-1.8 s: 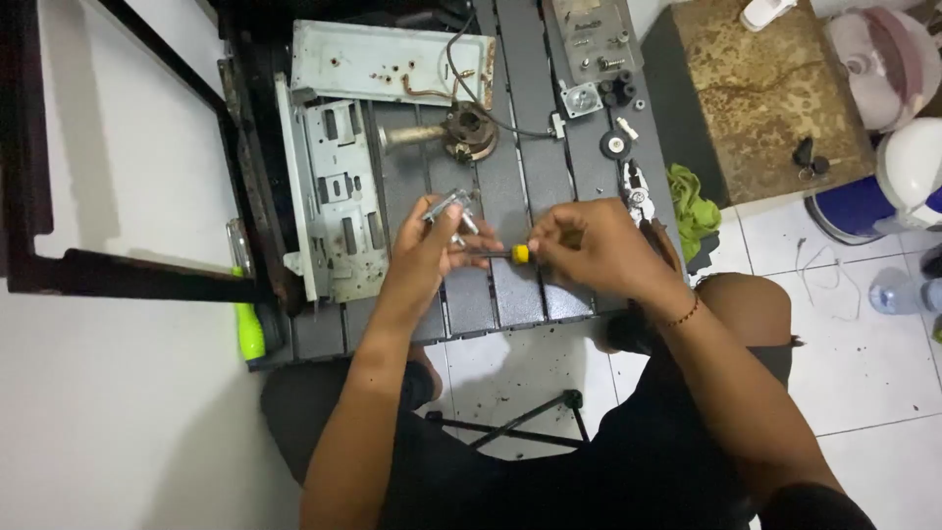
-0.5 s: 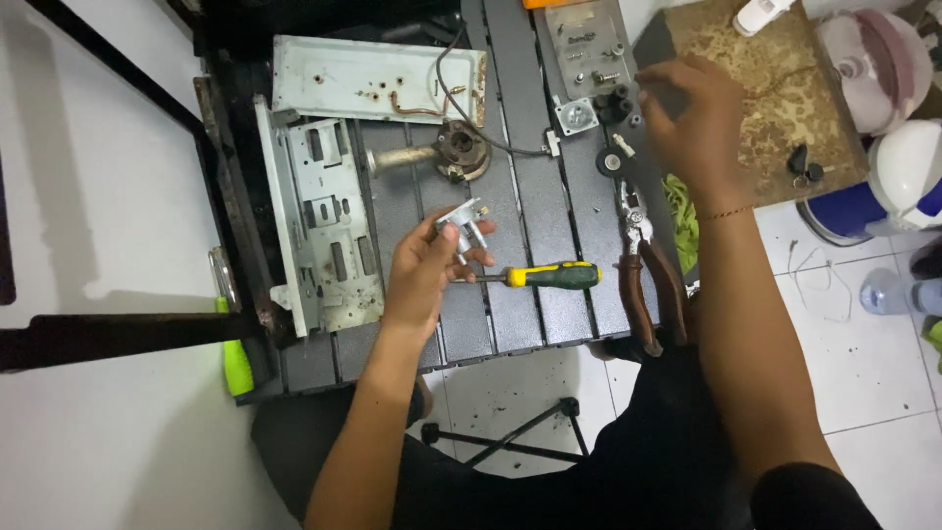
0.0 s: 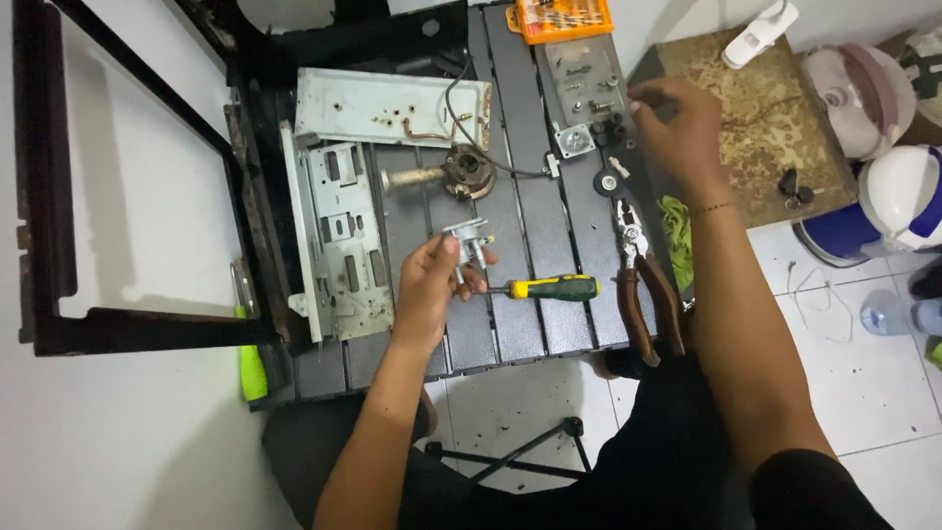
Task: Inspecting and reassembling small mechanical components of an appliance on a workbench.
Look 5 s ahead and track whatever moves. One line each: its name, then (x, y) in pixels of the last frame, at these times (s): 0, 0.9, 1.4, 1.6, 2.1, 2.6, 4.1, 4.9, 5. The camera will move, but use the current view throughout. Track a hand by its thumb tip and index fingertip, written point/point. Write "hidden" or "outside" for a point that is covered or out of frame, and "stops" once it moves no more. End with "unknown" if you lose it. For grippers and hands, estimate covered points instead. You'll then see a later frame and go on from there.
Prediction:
silver metal valve body: (468, 244) (464, 239) (448, 227) (450, 229) (451, 229) (453, 229) (467, 238) stops
left hand: (454, 241)/(474, 243) (444, 235)/(466, 224) (439, 238)/(453, 231) (431, 236)/(452, 236) (433, 232)/(459, 238) (434, 232)/(450, 240) (493, 268)/(460, 226) (476, 258)/(455, 223) (477, 257)/(457, 224)
right hand: (632, 101)/(627, 92) (560, 193)/(564, 191) (500, 317)/(489, 319) (562, 244)/(549, 246) (642, 156)/(633, 164) (642, 128)/(630, 129) (619, 138)/(610, 132) (627, 250)/(616, 255) (645, 89)/(638, 95)

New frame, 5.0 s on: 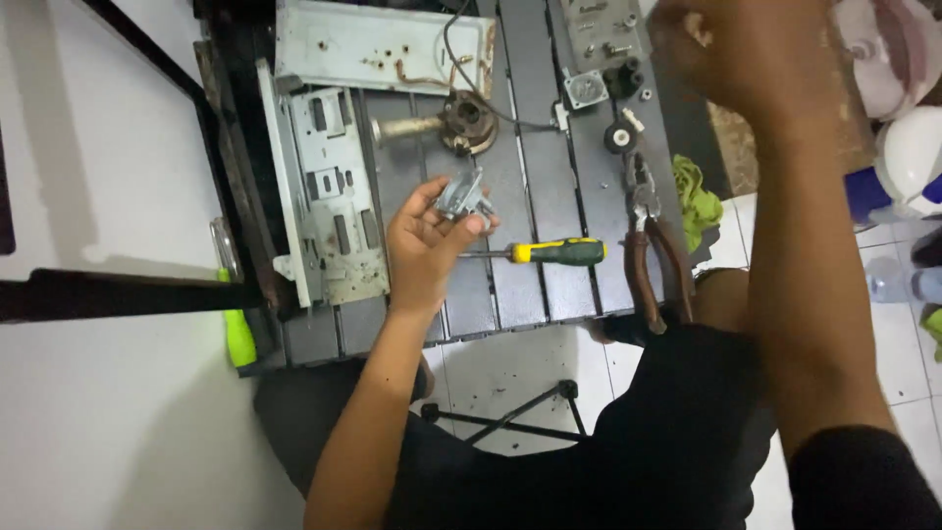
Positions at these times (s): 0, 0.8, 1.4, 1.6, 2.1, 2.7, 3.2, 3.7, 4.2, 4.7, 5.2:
small brass pin with black seal: hidden hidden hidden hidden hidden (519, 193) (491, 212) (492, 212) (514, 199) (512, 200) (487, 215)
left hand: (478, 222)/(457, 186) (487, 230)/(466, 191) (484, 231)/(463, 191) (482, 224)/(447, 180) (442, 196)/(465, 191) (442, 198)/(454, 196) (452, 199)/(453, 207) (452, 199)/(453, 207) (451, 197)/(452, 208) (454, 199)/(456, 209) (457, 199)/(456, 202)
right hand: (669, 34)/(662, 41) (616, 17)/(605, 21) (621, 19)/(620, 18) outside (554, 168)/(541, 153) (530, 202)/(517, 182) (491, 219)/(486, 201) (499, 217)/(490, 200) (523, 199)/(498, 195) (519, 198)/(496, 194) (488, 222)/(488, 207)

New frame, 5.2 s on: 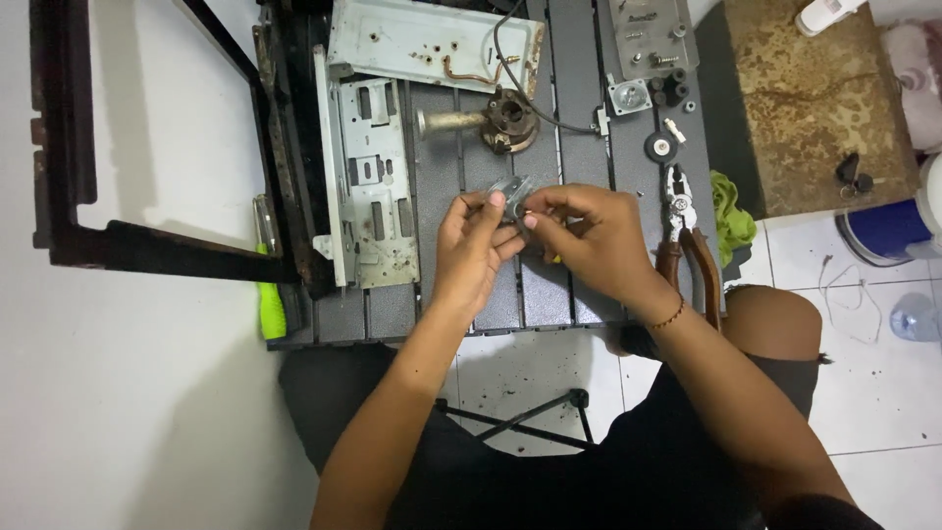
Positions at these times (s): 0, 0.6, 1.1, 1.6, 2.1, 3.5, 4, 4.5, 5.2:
silver metal valve body: (511, 199) (514, 197) (511, 196) (518, 197) (518, 196) (510, 196) (493, 235) stops
small brass pin with black seal: (525, 212) (526, 215) (527, 215) (527, 214) hidden (530, 219) (545, 208) (537, 214) (537, 220)
left hand: (496, 193)/(493, 197) (503, 198)/(500, 195) (508, 200)/(497, 197) (504, 199)/(503, 198) (503, 198)/(500, 200) (506, 203)/(496, 194) (469, 194)/(482, 208) (525, 223)/(529, 202) (529, 225)/(530, 212)
right hand: (525, 219)/(526, 203) (528, 212)/(523, 209) (533, 216)/(527, 212) (531, 218)/(528, 212) (532, 216)/(532, 211) (525, 226)/(530, 210) (543, 215)/(546, 202) (545, 215)/(539, 202) (537, 226)/(537, 212)

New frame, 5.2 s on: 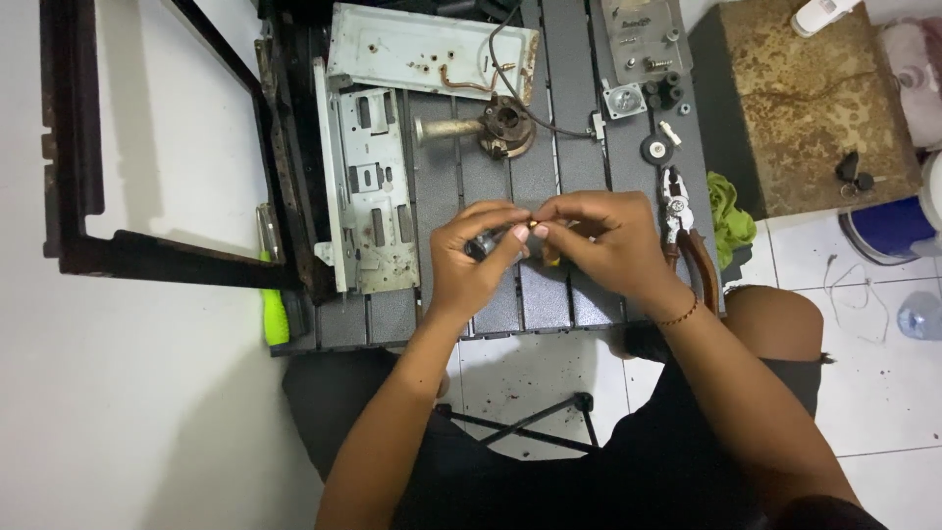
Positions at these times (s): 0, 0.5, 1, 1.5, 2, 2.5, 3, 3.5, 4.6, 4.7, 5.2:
left hand: (524, 229)/(525, 216) (527, 235)/(526, 223) (522, 232)/(522, 226) (531, 239)/(529, 228) (531, 246)/(530, 236) (529, 235)/(530, 227) (527, 236)/(526, 225) stops
right hand: (532, 230)/(532, 216) (533, 226)/(531, 223) (533, 227)/(531, 221) (530, 226)/(530, 223) (532, 236)/(534, 236) (542, 226)/(537, 227) (539, 228)/(534, 230) (535, 228)/(531, 228) (539, 227)/(529, 226) (537, 228)/(527, 228) (536, 226)/(529, 216)

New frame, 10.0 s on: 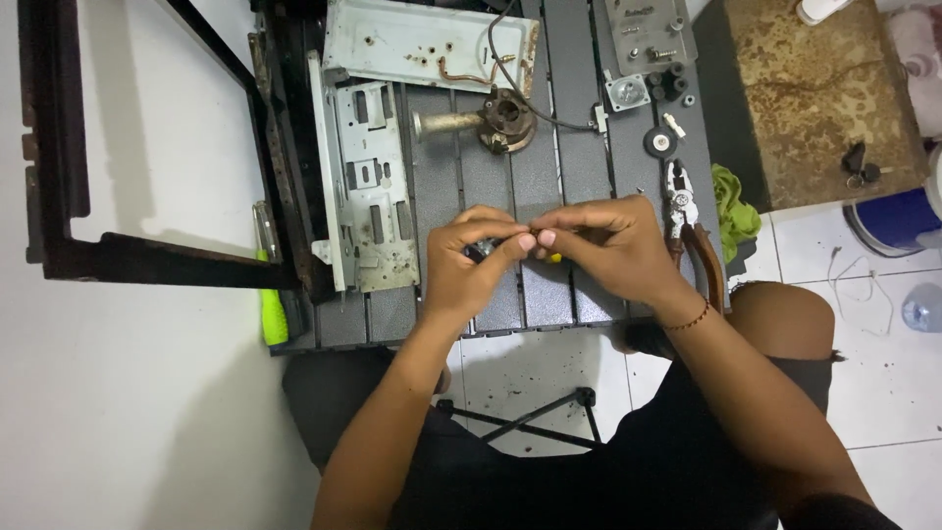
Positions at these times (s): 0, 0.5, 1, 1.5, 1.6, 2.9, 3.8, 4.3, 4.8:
silver metal valve body: (481, 249) (490, 259) (497, 264) (502, 263) (502, 262) (484, 253) stops

